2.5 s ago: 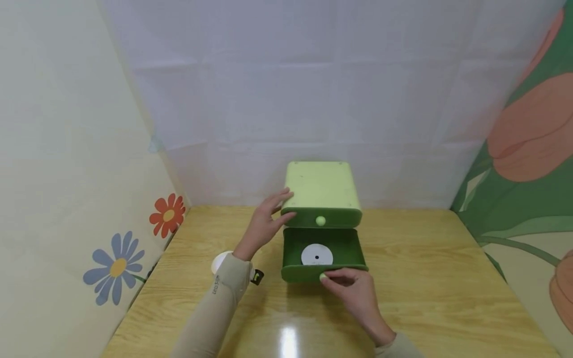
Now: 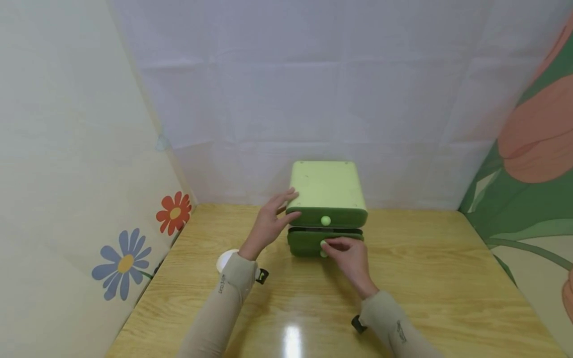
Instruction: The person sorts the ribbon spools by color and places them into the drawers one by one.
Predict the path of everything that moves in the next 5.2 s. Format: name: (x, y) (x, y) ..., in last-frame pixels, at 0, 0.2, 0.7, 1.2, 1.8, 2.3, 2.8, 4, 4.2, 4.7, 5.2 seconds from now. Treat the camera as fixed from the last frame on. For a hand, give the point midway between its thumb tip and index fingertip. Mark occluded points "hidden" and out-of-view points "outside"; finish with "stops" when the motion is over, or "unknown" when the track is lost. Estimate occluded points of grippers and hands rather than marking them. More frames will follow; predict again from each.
right hand: (314, 244) (313, 242) (314, 239) (314, 239) (315, 240) (324, 250) (317, 255) (313, 260) (313, 262) (313, 268) (313, 276)

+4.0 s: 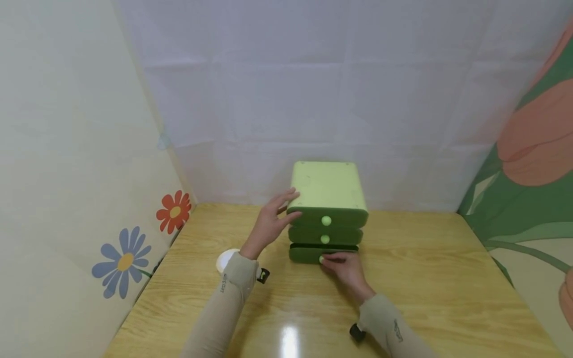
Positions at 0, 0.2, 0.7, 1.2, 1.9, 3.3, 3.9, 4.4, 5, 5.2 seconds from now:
green drawer with round knob: (323, 254) (323, 254) (323, 258) (324, 262) stops
white spool of pale ribbon: (229, 262) (229, 262) (229, 262) (229, 262) (229, 262) (229, 262) (232, 261) (233, 261) (251, 255) (262, 254)
right hand: (313, 260) (313, 262) (313, 268) (313, 276) (313, 283) stops

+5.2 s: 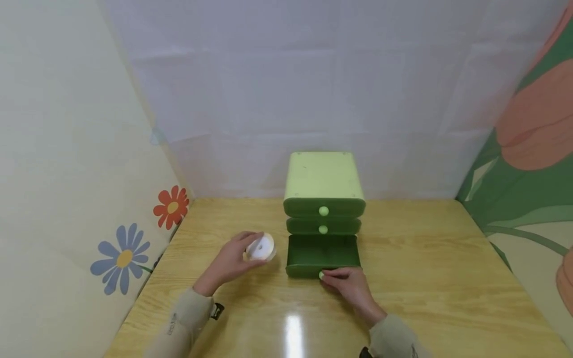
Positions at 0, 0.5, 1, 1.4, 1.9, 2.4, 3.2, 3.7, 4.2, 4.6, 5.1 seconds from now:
white spool of pale ribbon: (261, 248) (284, 250) (295, 252) (304, 251) (317, 258) (317, 258) (317, 258) (317, 258) (317, 251) (317, 249) (317, 244)
left hand: (256, 248) (278, 251) (290, 252) (297, 251) (296, 249) (296, 232) (289, 206) stops
right hand: (312, 276) (313, 276) (312, 276) (312, 276) (312, 276) (312, 276) (313, 276) (312, 274) (312, 268) (312, 264) (313, 258)

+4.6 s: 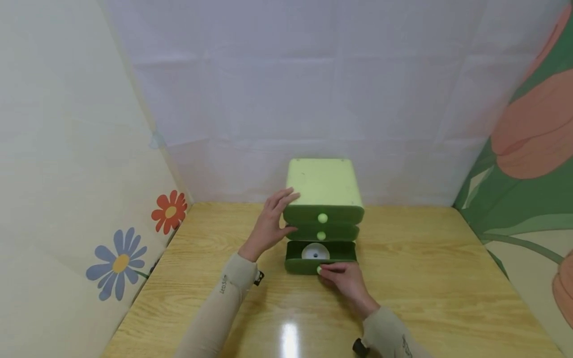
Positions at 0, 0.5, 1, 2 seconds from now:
right hand: (310, 270) (311, 264) (310, 260) (311, 253)

